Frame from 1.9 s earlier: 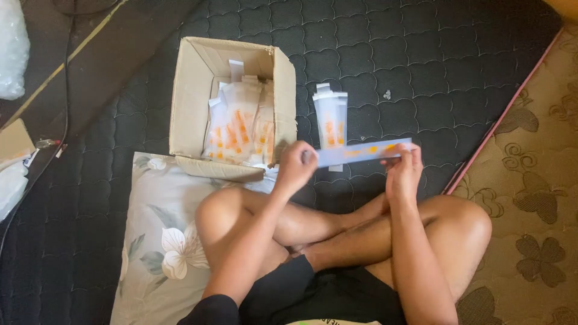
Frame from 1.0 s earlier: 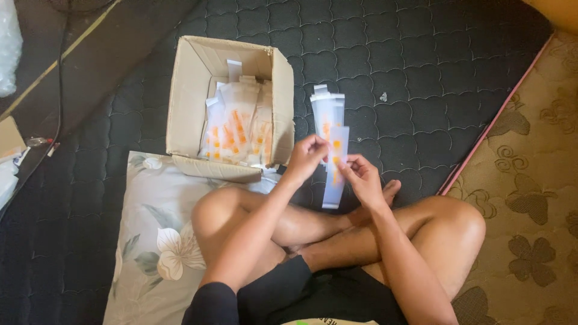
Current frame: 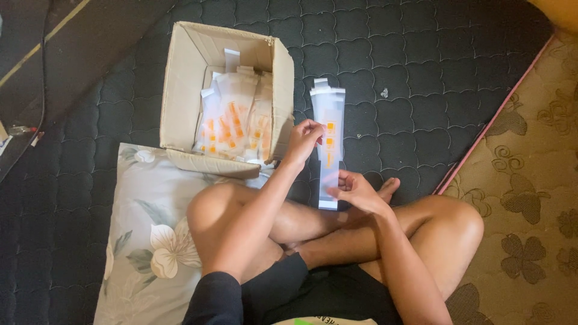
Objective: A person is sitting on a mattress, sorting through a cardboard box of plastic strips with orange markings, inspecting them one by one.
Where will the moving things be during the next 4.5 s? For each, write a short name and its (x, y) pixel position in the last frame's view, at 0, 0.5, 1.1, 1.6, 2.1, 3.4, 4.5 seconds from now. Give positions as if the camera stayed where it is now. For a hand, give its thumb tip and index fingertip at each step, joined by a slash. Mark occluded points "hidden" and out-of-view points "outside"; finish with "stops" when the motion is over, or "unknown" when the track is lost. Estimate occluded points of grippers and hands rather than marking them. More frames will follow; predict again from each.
translucent plastic strip with orange markings: (330, 163) (330, 164) (328, 162) (366, 151) (375, 168) (351, 146) (351, 146)
left hand: (324, 128)/(324, 130) (323, 131)/(323, 133) (317, 130)/(318, 129) (331, 155)/(330, 153) (339, 162)/(344, 169) (299, 141)/(302, 141) (299, 140)/(301, 140)
right hand: (325, 192)/(323, 180) (325, 195)/(322, 182) (330, 192)/(331, 186) (369, 159)/(372, 164) (342, 157)/(346, 164) (379, 147)/(382, 146) (379, 149)/(381, 148)

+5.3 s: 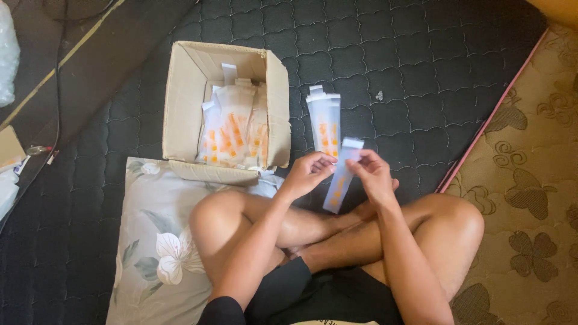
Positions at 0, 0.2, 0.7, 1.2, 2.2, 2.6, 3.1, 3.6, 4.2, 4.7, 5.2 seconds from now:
translucent plastic strip with orange markings: (342, 176) (338, 178) (330, 149) (324, 143) (319, 148) (329, 156) (348, 163) (334, 173) (321, 166) stops
left hand: (334, 169)/(336, 161) (336, 169)/(334, 168) (319, 124)/(320, 124) (317, 117)/(318, 121) (310, 123)/(312, 123) (318, 140)/(317, 141) (329, 159)/(327, 148) (336, 148)/(337, 147) (315, 130)/(315, 133) stops
right hand: (348, 162)/(352, 153) (340, 165)/(346, 155) (334, 173)/(338, 160) (328, 188)/(328, 169) (323, 192)/(322, 185) (339, 178)/(339, 175) (360, 156)/(358, 154) (348, 160)/(342, 157) (331, 193)/(325, 195) (329, 197)/(323, 199) (329, 195)/(322, 199)

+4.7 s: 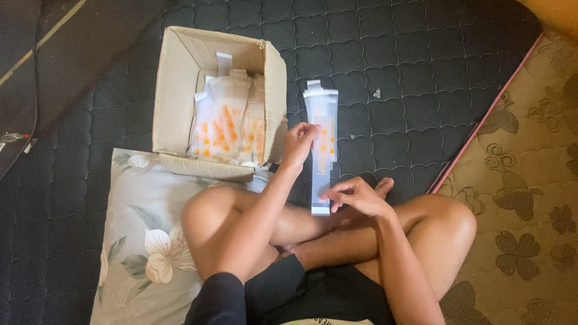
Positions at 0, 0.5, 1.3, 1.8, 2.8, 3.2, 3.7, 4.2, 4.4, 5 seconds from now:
translucent plastic strip with orange markings: (322, 167) (321, 166) (363, 150) (378, 169) (343, 151) (341, 150) (340, 150) (355, 154) (344, 169) (329, 164)
left hand: (319, 129)/(318, 133) (317, 129)/(316, 132) (323, 148)/(321, 146) (333, 165)/(338, 164) (293, 146)/(297, 142) (294, 142)/(297, 139) (293, 143)/(296, 139) (309, 158)/(315, 143) (340, 163)/(339, 156) (323, 138)/(322, 140)
right hand: (329, 197)/(322, 199) (329, 195)/(322, 199) (368, 156)/(365, 155) (343, 159)/(346, 165) (370, 151)/(371, 153) (367, 151)/(369, 154) (367, 153)/(370, 154) (371, 153)/(374, 148) (349, 160)/(351, 155) (326, 178)/(327, 169)

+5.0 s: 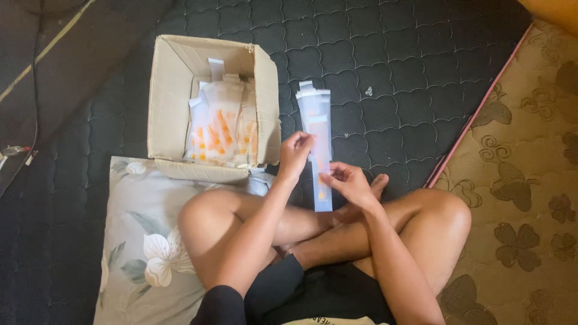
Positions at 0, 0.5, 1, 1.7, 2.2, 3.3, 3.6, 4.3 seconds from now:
translucent plastic strip with orange markings: (322, 163) (314, 158) (314, 161) (312, 161) (313, 146) (321, 145) stops
left hand: (314, 138)/(314, 141) (309, 132)/(309, 133) (310, 134)/(309, 136) (307, 135)/(307, 137) (286, 142)/(283, 143) (292, 146)/(291, 148) (290, 144)/(291, 147) (290, 142)/(293, 148)
right hand: (319, 178)/(320, 168) (313, 200)/(309, 185) (311, 203)/(307, 187) (309, 203)/(306, 191) (357, 155)/(354, 154) (364, 149)/(366, 149) stops

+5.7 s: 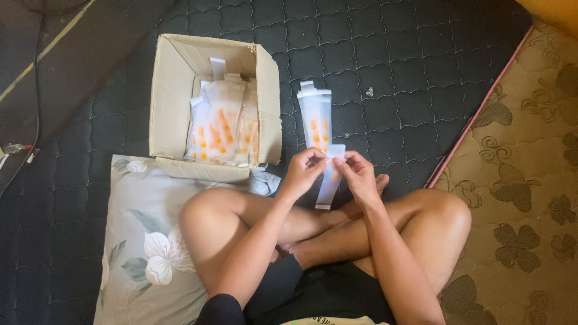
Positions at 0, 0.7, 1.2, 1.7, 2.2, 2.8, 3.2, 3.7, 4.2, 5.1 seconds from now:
translucent plastic strip with orange markings: (331, 175) (326, 164) (322, 164) (320, 164) (320, 163) (343, 168) (341, 158) (325, 156) (318, 149) (317, 132)
left hand: (329, 162)/(329, 160) (316, 129)/(317, 128) (312, 128)/(312, 130) (313, 129)/(313, 130) (312, 128)/(312, 128) (328, 169)/(325, 170) (329, 159)/(335, 150) (317, 135)/(320, 137) (311, 127)/(312, 129) (310, 116)/(310, 115)
right hand: (336, 160)/(337, 156) (326, 185)/(326, 172) (325, 189)/(325, 180) (322, 188)/(324, 190) (322, 188)/(322, 187) (344, 164)/(344, 164) (359, 147)/(340, 149) (337, 163)/(328, 169) (325, 186)/(321, 194) (324, 171)/(322, 171)

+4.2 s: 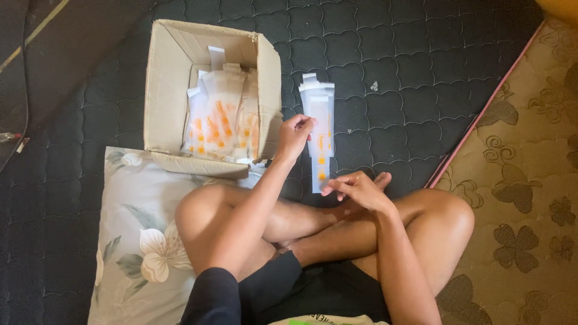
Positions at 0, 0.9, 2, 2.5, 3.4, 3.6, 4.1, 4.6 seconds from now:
translucent plastic strip with orange markings: (321, 145) (320, 127) (312, 122) stops
translucent plastic strip with orange markings: hidden hidden hidden hidden (214, 103) (236, 108) (337, 139) (332, 133)
left hand: (314, 122)/(315, 124) (312, 110)/(313, 108) (316, 106)/(321, 101) (203, 123)/(203, 124) (212, 111)/(208, 95) (218, 111)/(212, 107) (305, 153)/(304, 147) (293, 133)/(296, 136)
right hand: (327, 184)/(323, 192) (325, 167)/(324, 167) (323, 150)/(324, 138) (212, 134)/(208, 128) (223, 110)/(226, 108) (253, 98)/(253, 95) (366, 128)/(364, 128) (376, 133)/(376, 131)

